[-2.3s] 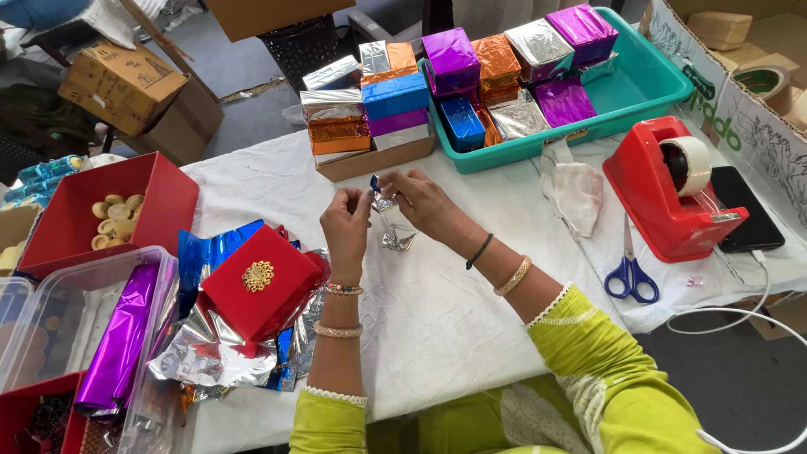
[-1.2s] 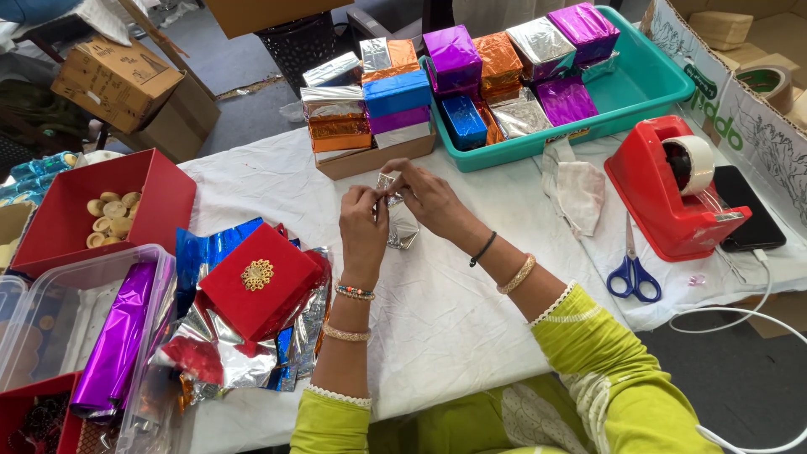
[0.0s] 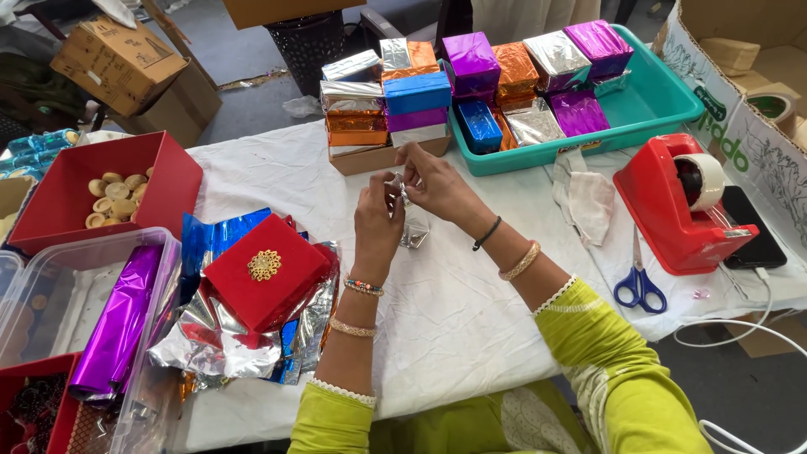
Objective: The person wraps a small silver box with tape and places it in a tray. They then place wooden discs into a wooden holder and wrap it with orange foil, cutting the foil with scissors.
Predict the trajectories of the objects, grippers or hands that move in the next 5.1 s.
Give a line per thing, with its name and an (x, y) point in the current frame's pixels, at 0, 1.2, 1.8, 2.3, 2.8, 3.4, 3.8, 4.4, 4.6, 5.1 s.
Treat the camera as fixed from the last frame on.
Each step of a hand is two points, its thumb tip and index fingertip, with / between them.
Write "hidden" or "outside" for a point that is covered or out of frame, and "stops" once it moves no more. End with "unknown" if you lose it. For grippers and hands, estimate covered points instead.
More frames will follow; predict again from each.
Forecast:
small silver foil-wrapped box: (409, 217) (415, 219) (404, 218) (410, 212) (411, 221) (411, 221) (411, 213) (400, 204) stops
left hand: (400, 197)/(391, 175) (405, 201)/(407, 177) (408, 216)/(397, 184) (407, 209)/(400, 193) (410, 210)/(404, 187) (407, 207)/(407, 197) (404, 205)/(403, 197) (394, 200)/(392, 193) stops
right hand: (406, 187)/(403, 163) (413, 197)/(408, 169) (407, 201)/(402, 178) (419, 181)/(420, 163) (412, 208)/(409, 185) (413, 204)/(411, 182) (455, 198)/(458, 176) (730, 210)/(734, 210) (726, 206)/(731, 212) (728, 201)/(721, 210)

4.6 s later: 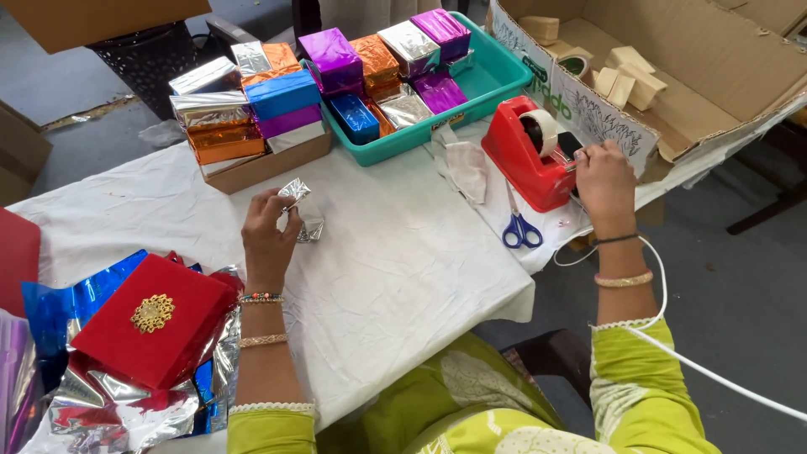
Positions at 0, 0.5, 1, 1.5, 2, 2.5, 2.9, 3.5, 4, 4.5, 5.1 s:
strip of clear tape: hidden (569, 156) (573, 161) (576, 171) (587, 169) (584, 167) (584, 167) (435, 179) (301, 189) hidden hidden
right hand: (579, 153)/(583, 157) (579, 148)/(577, 156) (582, 161)/(585, 160) (584, 172)/(591, 170) (594, 173)/(597, 176) (589, 173)/(590, 176) (587, 174)/(589, 174) (415, 179)/(419, 176) (298, 185)/(307, 180) (299, 191)/(301, 163) (302, 180)/(309, 169)

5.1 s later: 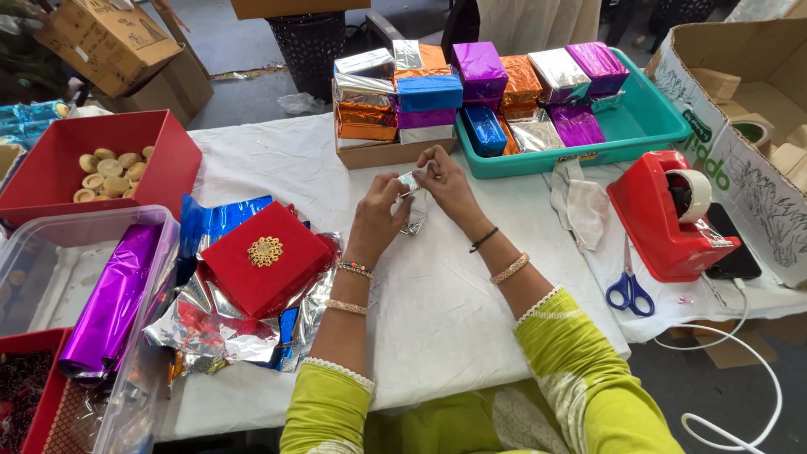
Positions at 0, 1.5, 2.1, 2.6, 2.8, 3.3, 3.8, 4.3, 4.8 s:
right hand: (413, 174)/(422, 166) (408, 190)/(414, 157) (419, 196)/(426, 181) (451, 168)/(452, 157) (444, 188)/(448, 170) (443, 158)/(457, 186) (425, 177)/(424, 173) (408, 165)/(419, 149) (416, 178)/(413, 169)

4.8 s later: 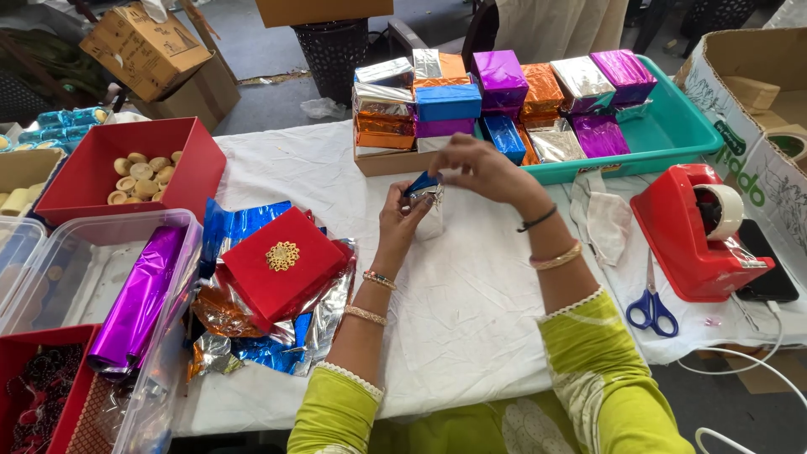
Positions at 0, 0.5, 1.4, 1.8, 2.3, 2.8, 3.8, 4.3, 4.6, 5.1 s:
left hand: (430, 199)/(419, 186) (429, 199)/(418, 185) (419, 197)/(415, 195) (414, 188)/(413, 188) (419, 173)/(418, 173) (421, 170)/(418, 172) (412, 165)/(415, 161) (410, 182)/(399, 176) (397, 178)/(409, 162) (406, 183)/(386, 179)
right hand: (437, 184)/(434, 176) (433, 171)/(442, 166) (417, 189)/(421, 180) (422, 199)/(433, 161) (432, 175)/(437, 150) (432, 178)/(437, 146) (424, 177)/(417, 153) (423, 180)/(414, 159) stops

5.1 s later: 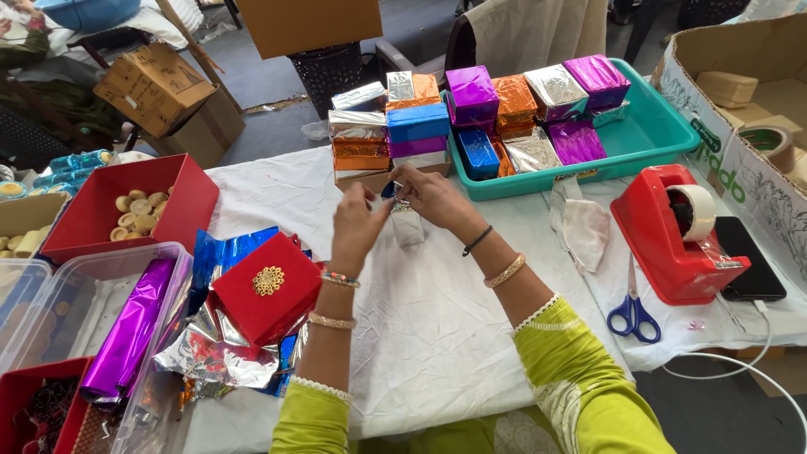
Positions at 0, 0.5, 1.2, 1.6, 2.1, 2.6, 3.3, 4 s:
left hand: (391, 200)/(372, 198) (392, 202)/(387, 201) (397, 199)/(391, 202) (392, 204)/(384, 206) (397, 207)/(393, 201) (405, 219)/(405, 200) (409, 220)/(406, 200) (413, 219)/(408, 200)
right hand: (407, 194)/(393, 176) (405, 195)/(393, 176) (409, 196)/(391, 175) (408, 195)/(392, 174) (409, 196)/(391, 175) (411, 190)/(400, 171) (409, 183)/(406, 163) (411, 195)/(397, 172)

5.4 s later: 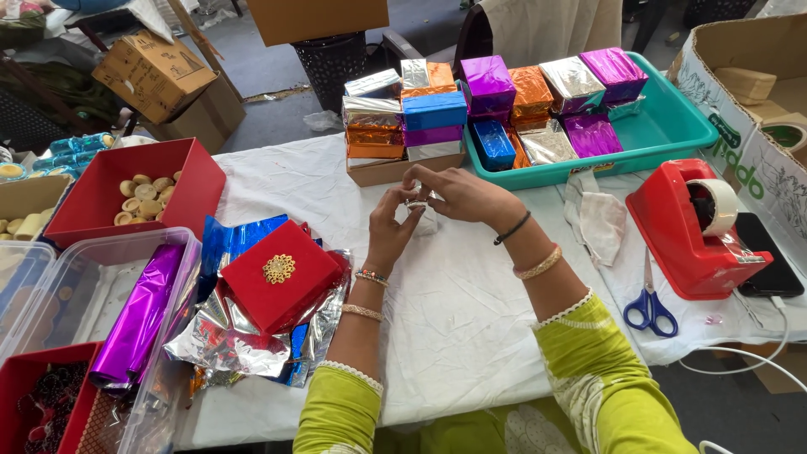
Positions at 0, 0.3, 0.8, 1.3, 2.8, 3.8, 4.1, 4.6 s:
strip of clear tape: hidden hidden hidden hidden (733, 257) (721, 299) (655, 246) (422, 193)
right hand: (423, 201)/(410, 183) (419, 198)/(418, 178) (566, 183)/(578, 168) (750, 241)/(755, 244) (745, 255)/(762, 255) (718, 286)/(728, 287) (645, 238)/(658, 230) (422, 186)/(427, 184)

